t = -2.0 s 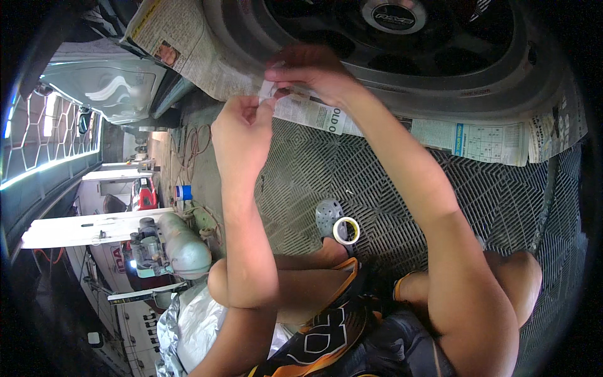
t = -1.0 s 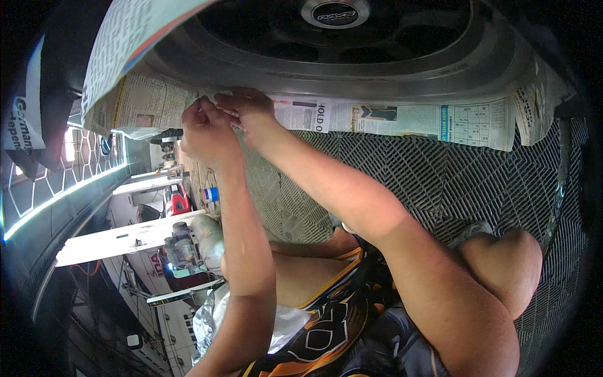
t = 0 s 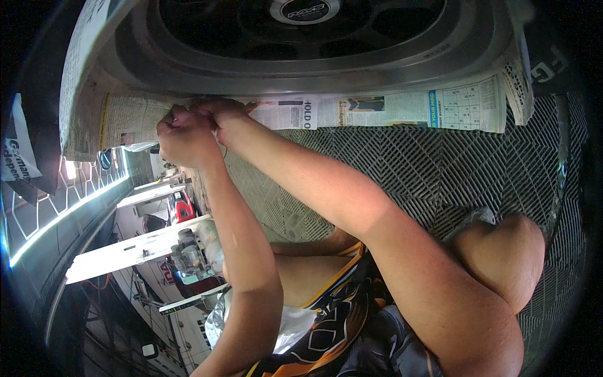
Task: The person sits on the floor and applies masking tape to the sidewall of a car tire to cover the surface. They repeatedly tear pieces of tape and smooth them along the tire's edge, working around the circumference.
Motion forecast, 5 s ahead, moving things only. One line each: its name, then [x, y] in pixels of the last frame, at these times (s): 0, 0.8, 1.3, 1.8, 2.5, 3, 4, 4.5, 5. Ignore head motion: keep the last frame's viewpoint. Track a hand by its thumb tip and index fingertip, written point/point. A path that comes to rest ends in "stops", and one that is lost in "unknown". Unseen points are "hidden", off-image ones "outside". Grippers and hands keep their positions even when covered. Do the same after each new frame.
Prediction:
roll of masking tape: hidden hidden hidden hidden [363, 206] [360, 206] [395, 84] [379, 82] [379, 82]
strip of masking tape: [196, 111] [195, 102] [195, 104] [197, 105] [263, 101] [268, 97] [308, 86] [247, 87] [240, 95]
left hand: [177, 103]/[180, 111] [179, 97]/[176, 103] [177, 96]/[171, 102] [180, 98]/[176, 105] [249, 117]/[240, 120] [248, 118]/[241, 122] [273, 61]/[242, 35] [258, 93]/[228, 66] [244, 97]/[216, 75]
right hand: [197, 102]/[195, 100] [194, 97]/[194, 96] [192, 92]/[190, 100] [201, 91]/[199, 92] [363, 210]/[361, 206] [348, 205]/[348, 202] [398, 64]/[400, 56] [321, 59]/[333, 54] [229, 101]/[224, 74]

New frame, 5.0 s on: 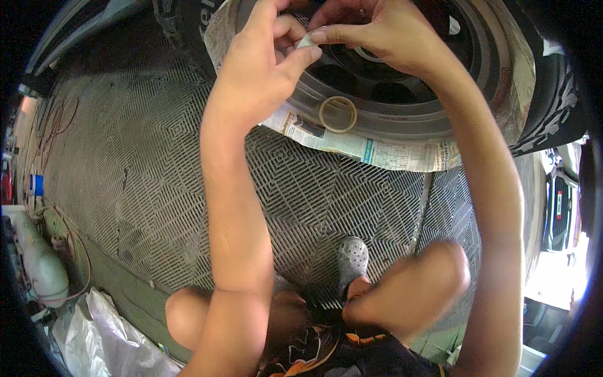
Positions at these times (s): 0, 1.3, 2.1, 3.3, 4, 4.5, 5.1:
strip of masking tape: [306, 41] outside outside outside hidden hidden outside
left hand: [316, 47]/[296, 5] [251, 1]/outside [240, 1]/outside [233, 7]/[224, 1] outside outside [254, 4]/outside
right hand: [316, 36]/[313, 15] outside outside outside outside outside outside

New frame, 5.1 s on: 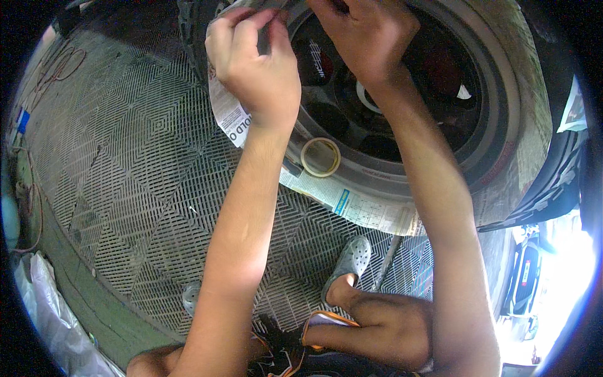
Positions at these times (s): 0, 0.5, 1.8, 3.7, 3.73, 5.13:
strip of masking tape: [287, 8] [275, 6] hidden hidden hidden hidden
left hand: [275, 18]/[266, 7] [265, 15]/[254, 7] outside [259, 7]/[244, 5] [259, 7]/[243, 5] outside
right hand: [329, 1]/outside outside outside outside stops

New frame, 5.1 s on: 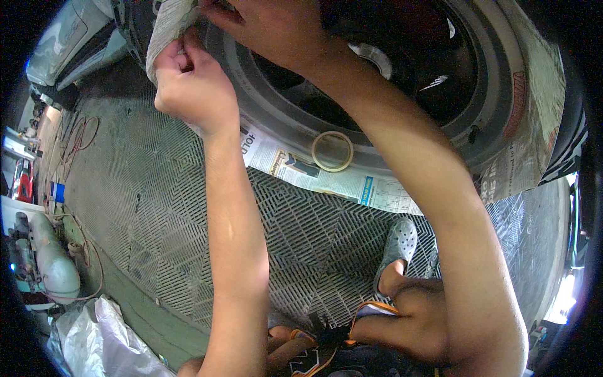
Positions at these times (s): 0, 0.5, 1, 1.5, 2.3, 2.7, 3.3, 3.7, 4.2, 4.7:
right hand: [212, 4]/outside [208, 5]/[214, 2] [213, 12]/[208, 4] [206, 10]/[202, 2] outside outside [205, 4]/outside outside outside outside

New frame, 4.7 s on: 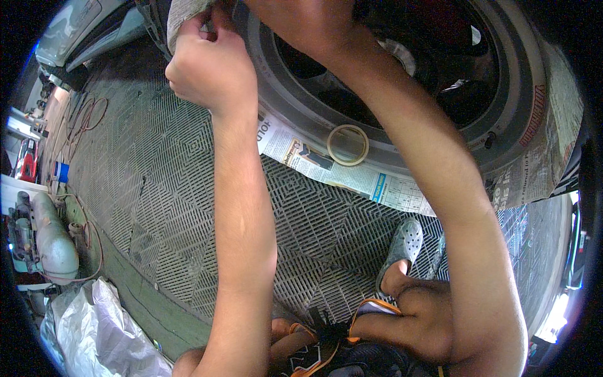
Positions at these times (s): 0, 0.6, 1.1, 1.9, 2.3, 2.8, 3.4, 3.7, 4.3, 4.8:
left hand: [220, 8]/[204, 19] [216, 21]/[208, 32] [219, 18]/[207, 29] [218, 18]/[214, 29] [222, 17]/[211, 27] [218, 19]/[206, 29] [213, 25]/[200, 34] [216, 25]/[205, 36] [219, 29]/[215, 14] [212, 39]/[213, 28]

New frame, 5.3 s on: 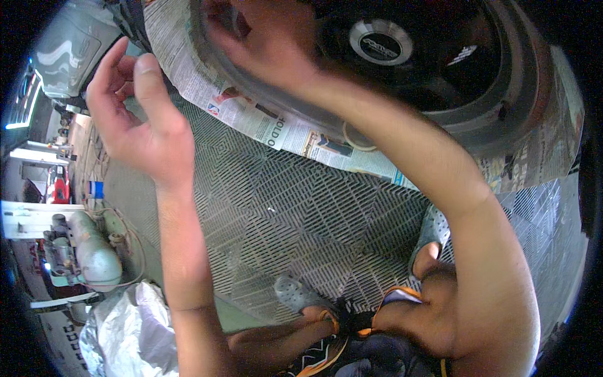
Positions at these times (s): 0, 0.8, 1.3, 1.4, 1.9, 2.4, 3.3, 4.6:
left hand: [150, 60]/[129, 45] [180, 55]/[152, 41] [184, 52]/[176, 32] [190, 46]/[180, 27] [189, 40]/[181, 37] [178, 36]/[174, 32] [183, 34]/[179, 33] [190, 29]/[174, 27]
right hand: [208, 30]/[215, 10] [198, 44]/[196, 49] [212, 54]/[203, 52] [216, 47]/[207, 45] [200, 44]/[198, 45] [201, 52]/[199, 48] [200, 43]/[197, 42] [193, 51]/[192, 51]

